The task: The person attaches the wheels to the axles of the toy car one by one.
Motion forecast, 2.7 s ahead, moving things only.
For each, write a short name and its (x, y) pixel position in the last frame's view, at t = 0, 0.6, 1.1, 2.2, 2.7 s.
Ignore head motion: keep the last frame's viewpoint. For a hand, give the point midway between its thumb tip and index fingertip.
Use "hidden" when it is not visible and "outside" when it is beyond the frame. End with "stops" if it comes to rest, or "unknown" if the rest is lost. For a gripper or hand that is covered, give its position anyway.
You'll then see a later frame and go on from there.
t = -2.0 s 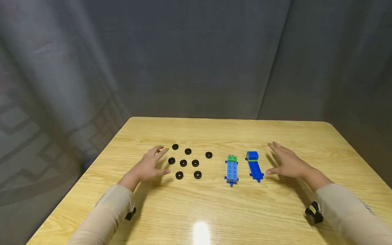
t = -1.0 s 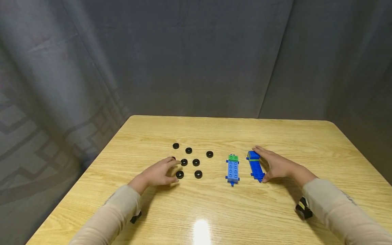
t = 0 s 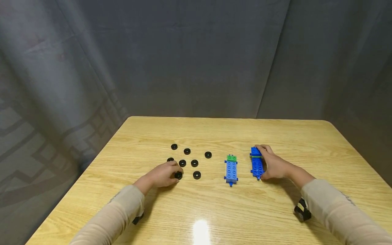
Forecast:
dark blue toy car chassis: (257, 163) (256, 162) (255, 160) (251, 159) (247, 157)
black toy wheel: (178, 175) (177, 174) (178, 170) (194, 160) (200, 157)
left hand: (183, 179) (181, 178) (181, 173) (197, 162) (204, 159)
right hand: (262, 163) (261, 161) (261, 159) (255, 150) (253, 151)

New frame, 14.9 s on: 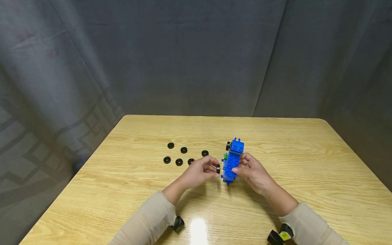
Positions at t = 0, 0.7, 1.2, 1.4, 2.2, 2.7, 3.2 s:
right hand: (237, 166) (235, 167) (233, 168) (232, 168) (233, 169) (231, 170) (228, 167)

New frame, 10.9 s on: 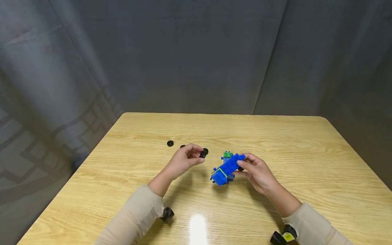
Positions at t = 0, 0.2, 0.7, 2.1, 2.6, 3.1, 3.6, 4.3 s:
dark blue toy car chassis: (228, 169) (228, 169) (229, 172) (224, 174) (223, 175) (223, 176) (223, 176) (227, 174)
black toy wheel: (203, 154) (205, 155) (210, 155) (218, 157) (218, 158) (218, 159) (219, 161) (221, 157)
left hand: (205, 157) (208, 157) (213, 157) (221, 159) (222, 160) (222, 163) (223, 164) (224, 161)
right hand: (241, 162) (241, 162) (241, 164) (236, 162) (234, 163) (231, 164) (229, 165) (231, 161)

